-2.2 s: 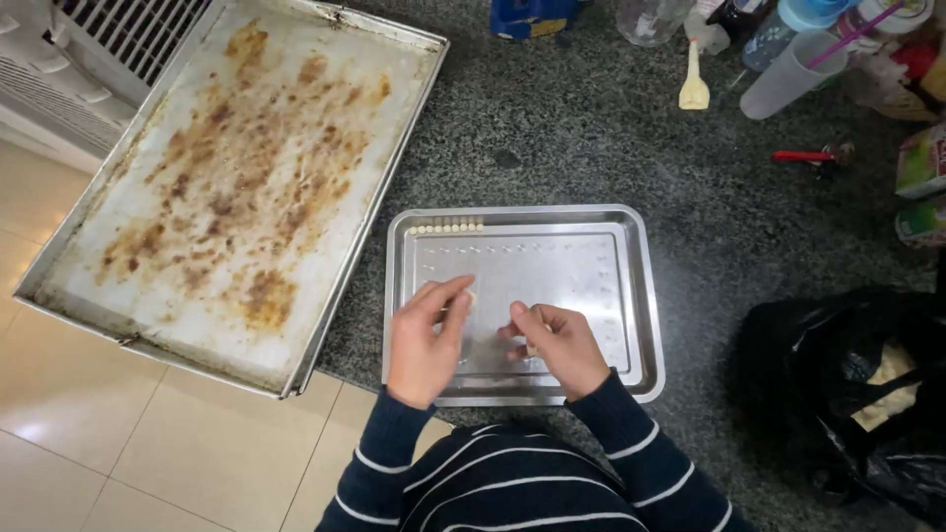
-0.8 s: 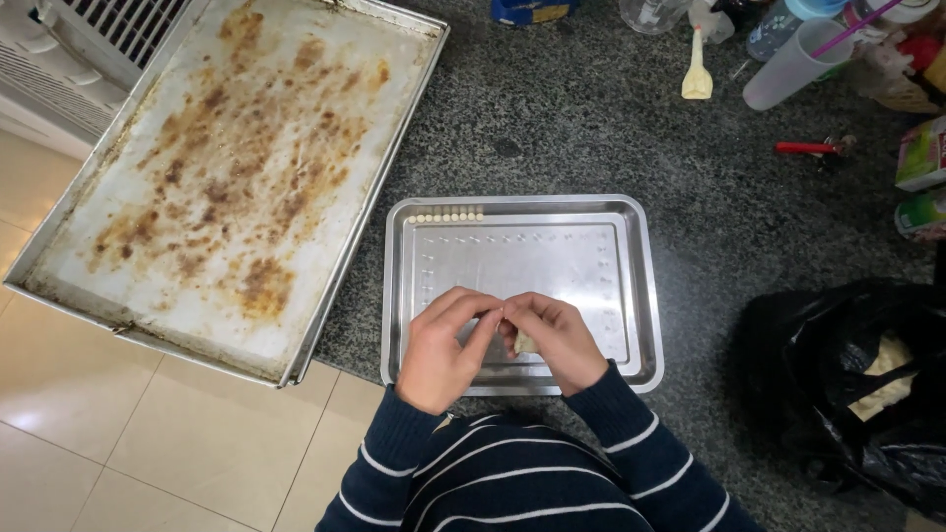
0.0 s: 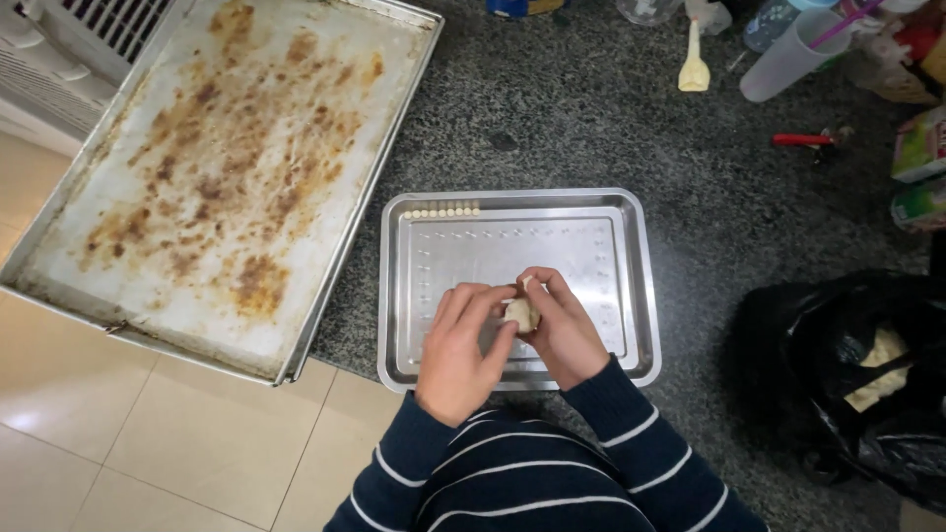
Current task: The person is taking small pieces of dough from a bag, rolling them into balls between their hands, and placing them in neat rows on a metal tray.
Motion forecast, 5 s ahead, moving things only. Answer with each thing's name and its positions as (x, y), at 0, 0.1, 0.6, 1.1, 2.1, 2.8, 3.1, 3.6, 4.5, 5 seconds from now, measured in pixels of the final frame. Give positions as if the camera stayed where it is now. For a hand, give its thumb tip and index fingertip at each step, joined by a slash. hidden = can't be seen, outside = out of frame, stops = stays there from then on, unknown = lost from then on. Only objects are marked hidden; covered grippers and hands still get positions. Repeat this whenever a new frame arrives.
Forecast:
lump of pale dough: (520, 313) (521, 314) (529, 326) (519, 337) stops
small dough ball: (526, 281) (527, 281) (517, 289) (496, 305) stops
left hand: (510, 319)/(514, 295) (509, 319)/(509, 302) (522, 333)/(498, 297) (488, 310)/(503, 297) (485, 307)/(497, 305) (490, 311)/(499, 305) stops
right hand: (536, 279)/(523, 283) (533, 277)/(520, 283) (524, 286)/(512, 284) (498, 305)/(490, 299) (507, 301)/(491, 300) (504, 303)/(495, 295) (505, 303)/(497, 288) (504, 302)/(496, 301) stops

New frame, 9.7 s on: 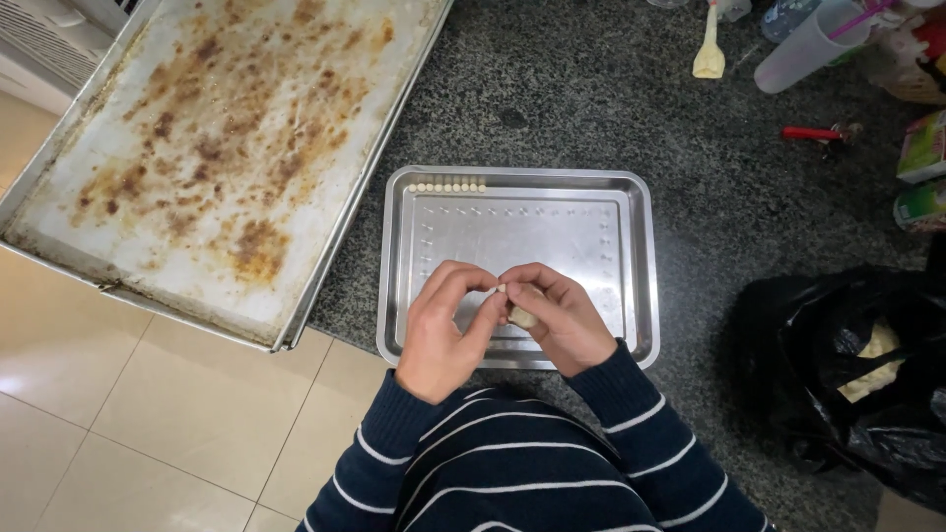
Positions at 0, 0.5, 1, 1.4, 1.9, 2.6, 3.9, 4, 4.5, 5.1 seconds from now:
lump of pale dough: (522, 316) (521, 316) (521, 318) (523, 314) (526, 312) (540, 300) (543, 287) stops
small dough ball: (501, 288) (502, 288) (501, 289) (504, 288) (507, 286) (490, 222) (492, 190) stops
left hand: (497, 293)/(496, 286) (496, 292)/(495, 290) (492, 293)/(495, 292) (505, 298)/(508, 282) (507, 291)/(510, 278) (490, 225)/(484, 223) (485, 198)/(484, 191) stops
right hand: (509, 286)/(498, 281) (508, 288)/(498, 281) (506, 290)/(498, 281) (514, 282)/(500, 271) (517, 280)/(504, 264) (534, 263)/(519, 260) (540, 254)/(521, 252) stops

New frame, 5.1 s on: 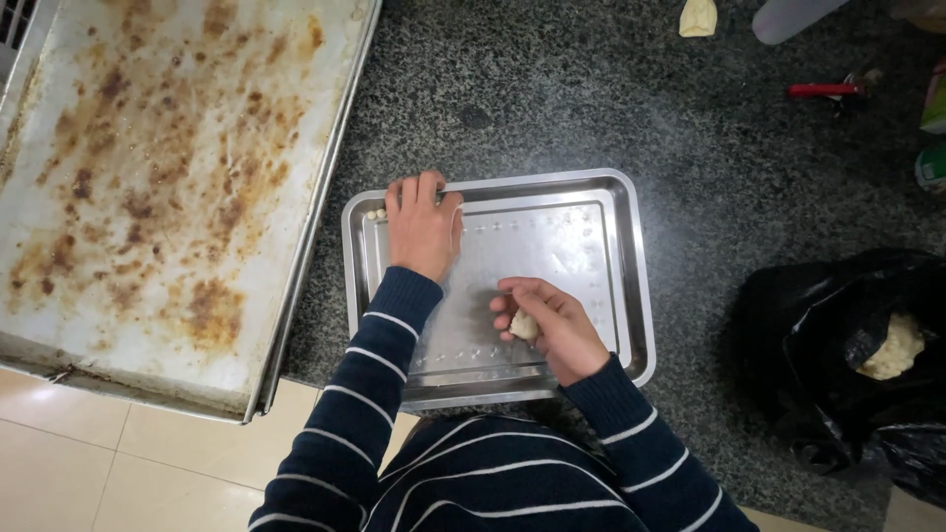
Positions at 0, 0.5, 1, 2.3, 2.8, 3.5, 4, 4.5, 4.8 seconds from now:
lump of pale dough: (523, 325) (528, 318) (520, 314) (509, 355) stops
left hand: (457, 211)/(454, 207) (452, 216)/(455, 207) (509, 327)/(507, 311) (469, 345)/(483, 315) (466, 349)/(475, 326) (462, 350)/(478, 344) (466, 351)/(468, 344) (469, 353)/(480, 352) (470, 353)/(476, 350)
right hand: (518, 290)/(497, 286) (532, 278)/(501, 280) (532, 307)/(511, 269) (488, 322)/(475, 320) (483, 334)/(474, 329) (489, 333)/(474, 327) (486, 332)/(477, 323) (492, 322)/(481, 320) (487, 329)/(479, 316)

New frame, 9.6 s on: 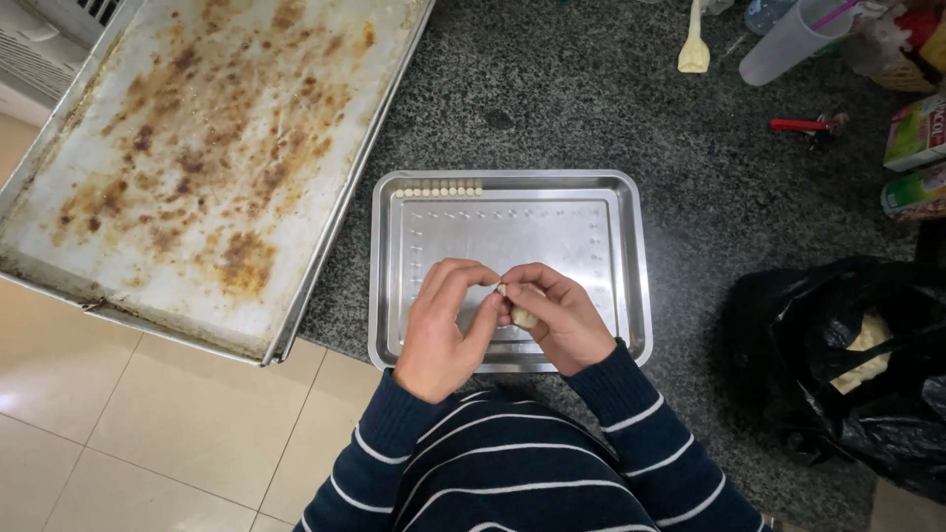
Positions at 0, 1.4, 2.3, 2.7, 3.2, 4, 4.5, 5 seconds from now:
right hand: (511, 286)/(500, 280) (511, 286)/(500, 283) (509, 287)/(493, 290) (510, 283)/(493, 284) (509, 280)/(492, 284) (507, 290)/(502, 276) (515, 283)/(502, 270) (511, 285)/(500, 261)

